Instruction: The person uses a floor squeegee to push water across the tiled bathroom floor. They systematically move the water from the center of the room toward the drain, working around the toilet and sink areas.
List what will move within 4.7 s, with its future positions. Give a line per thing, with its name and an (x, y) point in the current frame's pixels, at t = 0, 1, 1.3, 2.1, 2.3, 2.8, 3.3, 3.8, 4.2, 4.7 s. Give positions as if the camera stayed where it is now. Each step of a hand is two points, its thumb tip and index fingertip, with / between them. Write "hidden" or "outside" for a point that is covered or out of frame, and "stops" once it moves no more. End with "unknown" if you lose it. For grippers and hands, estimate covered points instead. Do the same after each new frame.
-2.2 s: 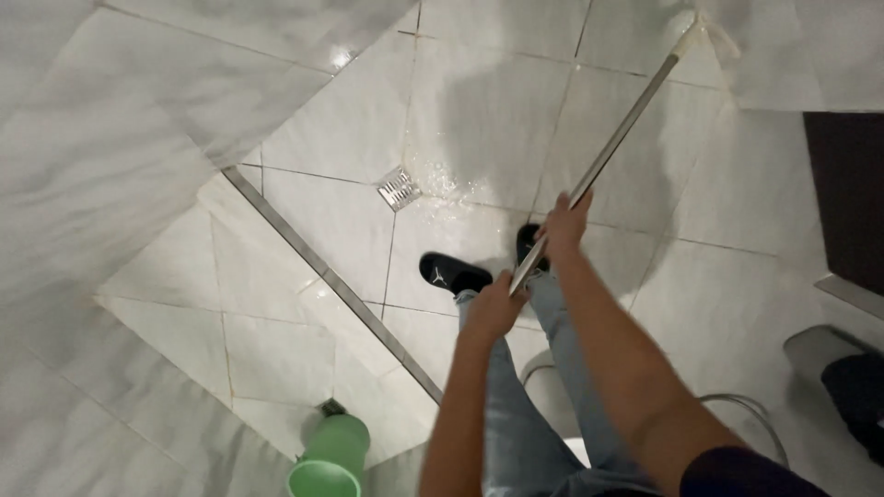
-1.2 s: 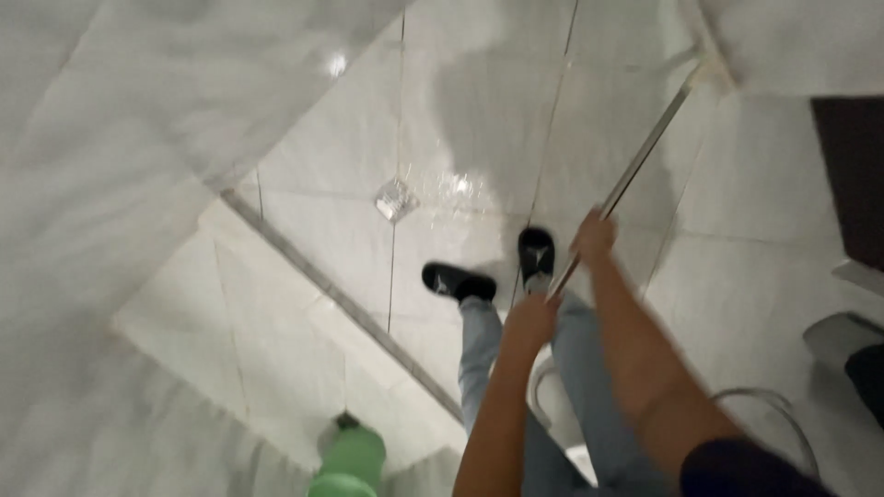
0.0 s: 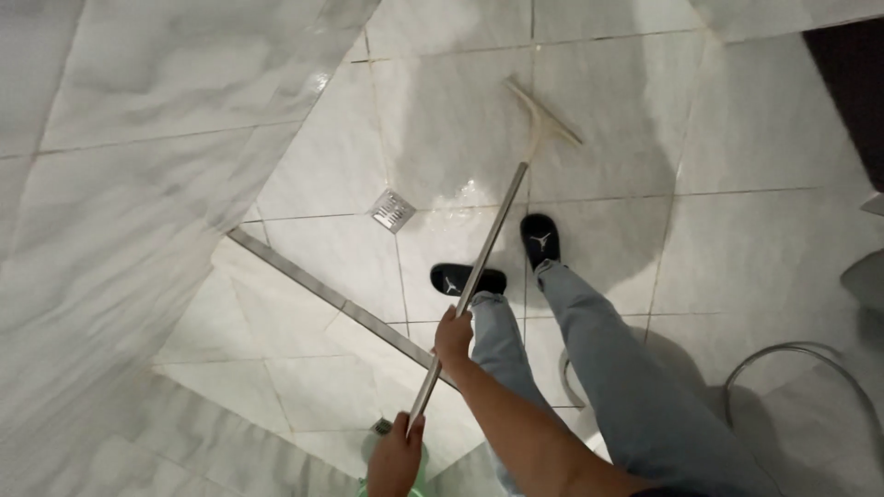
long-handled floor squeegee: (478, 271) (457, 274) (561, 137) (497, 179) (527, 101) (480, 198) (538, 172) (509, 187) (546, 203) (562, 219)
left hand: (426, 416)/(416, 420) (406, 439)/(397, 440) (511, 287)/(505, 290) (470, 345)/(464, 346) (499, 232)/(492, 235) (471, 366)/(477, 377) (663, 297)/(674, 294) (607, 293)/(626, 275) (643, 305)/(666, 293) (649, 321)/(672, 324)
right hand: (451, 304)/(456, 315) (436, 317)/(438, 327) (544, 177)/(560, 168) (480, 235)/(504, 215) (515, 141)/(533, 112) (474, 259)/(492, 228) (543, 193)/(535, 156) (506, 198)/(497, 172) (543, 208)/(529, 173) (556, 222)/(550, 188)

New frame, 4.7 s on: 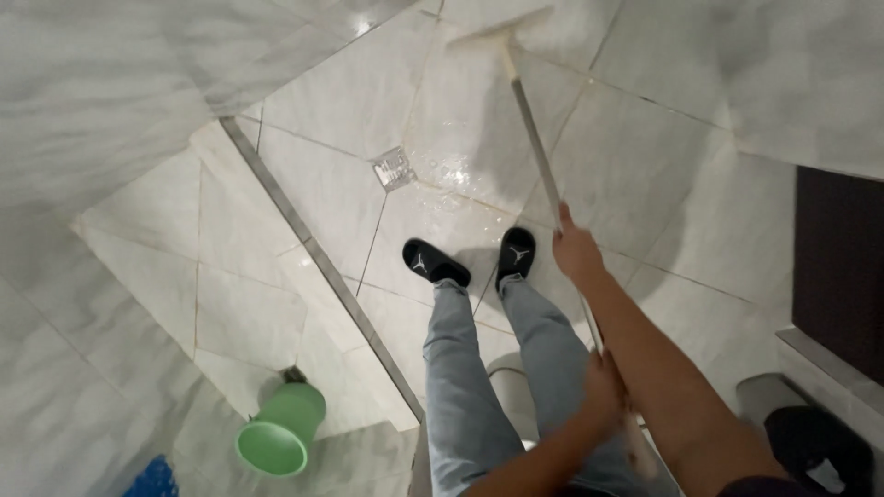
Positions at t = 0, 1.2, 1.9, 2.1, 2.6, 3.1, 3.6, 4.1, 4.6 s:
long-handled floor squeegee: (566, 232) (606, 186) (550, 199) (609, 161) (525, 166) (513, 110) (586, 111) (741, 133) (752, 134)
left hand: (608, 346)/(623, 356) (549, 306)/(541, 306) (461, 330)/(453, 331) (520, 260)/(511, 256) (448, 283)/(439, 280) (444, 224)/(435, 231) (547, 257)/(554, 253) (638, 254)/(616, 231) (612, 242)/(595, 221)
right hand: (557, 234)/(563, 202) (589, 200)/(612, 184) (515, 231)/(543, 218) (582, 181)/(611, 175) (497, 193)/(526, 183) (471, 161)/(505, 138) (560, 169)/(585, 141) (761, 173)/(775, 158) (762, 157)/(766, 165)

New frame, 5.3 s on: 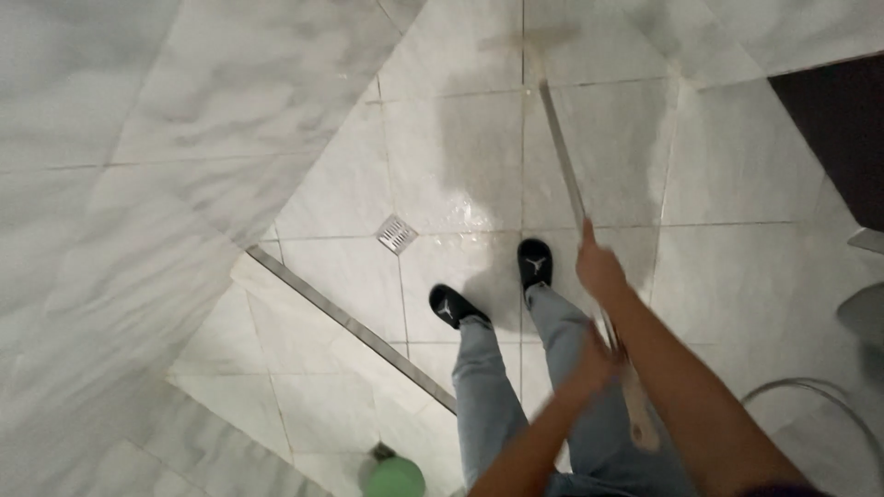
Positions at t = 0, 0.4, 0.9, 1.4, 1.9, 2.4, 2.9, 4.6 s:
long-handled floor squeegee: (583, 221) (549, 196) (560, 132) (639, 83) (655, 154) (607, 258) (551, 251) (445, 277)
left hand: (628, 342)/(596, 320) (585, 323)/(582, 310) (604, 204)/(620, 211) (706, 139)/(746, 159) (709, 252)/(735, 263) (586, 358)/(599, 382) (512, 347)/(517, 357) (382, 387)/(381, 380)
right hand: (584, 244)/(589, 220) (547, 240)/(562, 211) (580, 173)/(580, 157) (650, 123)/(645, 109) (677, 208)/(669, 196) (605, 317)/(606, 305) (527, 276)/(523, 273) (431, 305)/(454, 295)

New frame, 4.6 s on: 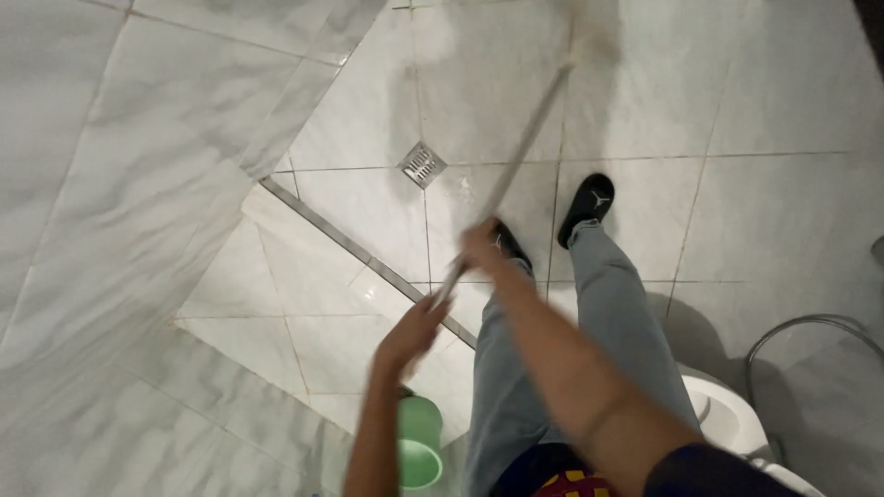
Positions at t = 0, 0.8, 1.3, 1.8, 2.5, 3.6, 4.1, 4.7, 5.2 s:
long-handled floor squeegee: (497, 196) (478, 240) (653, 230) (566, 266) (747, 293) (663, 314) (596, 265) (584, 273) (505, 248)
left hand: (447, 302)/(438, 300) (425, 354)/(418, 348) (562, 323)/(558, 292) (491, 363)/(496, 327) (691, 346)/(698, 321) (620, 335)/(627, 325) (538, 317)/(551, 284) (545, 290)/(562, 273) (431, 315)/(448, 276)
right hand: (473, 233)/(495, 224) (453, 280)/(463, 279) (603, 243)/(622, 243) (502, 288)/(515, 277) (671, 287)/(673, 294) (623, 305)/(609, 302) (527, 256)/(536, 256) (515, 257)/(522, 266) (464, 237)/(466, 245)

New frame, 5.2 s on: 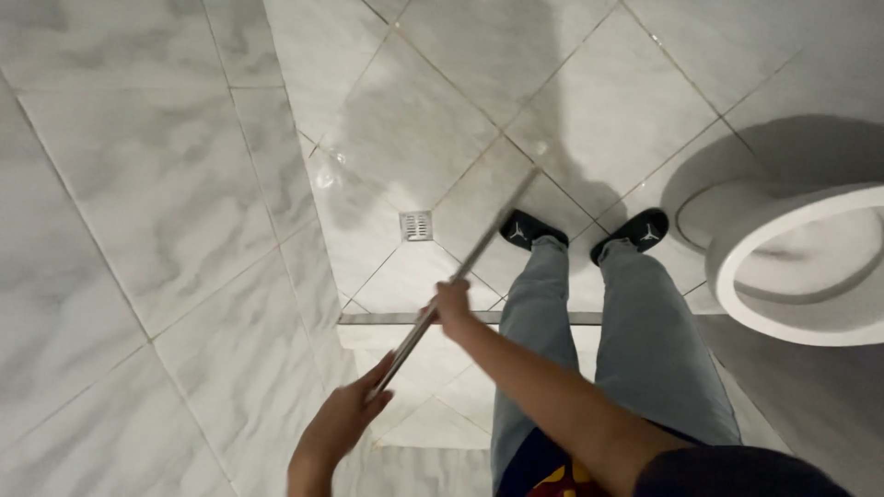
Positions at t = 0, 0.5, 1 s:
long-handled floor squeegee: (457, 279) (595, 249) (475, 285)
left hand: (391, 395)/(395, 355) (524, 325)/(524, 303) (402, 375)/(396, 367)
right hand: (442, 284)/(454, 284) (574, 255)/(568, 257) (461, 289)/(463, 288)

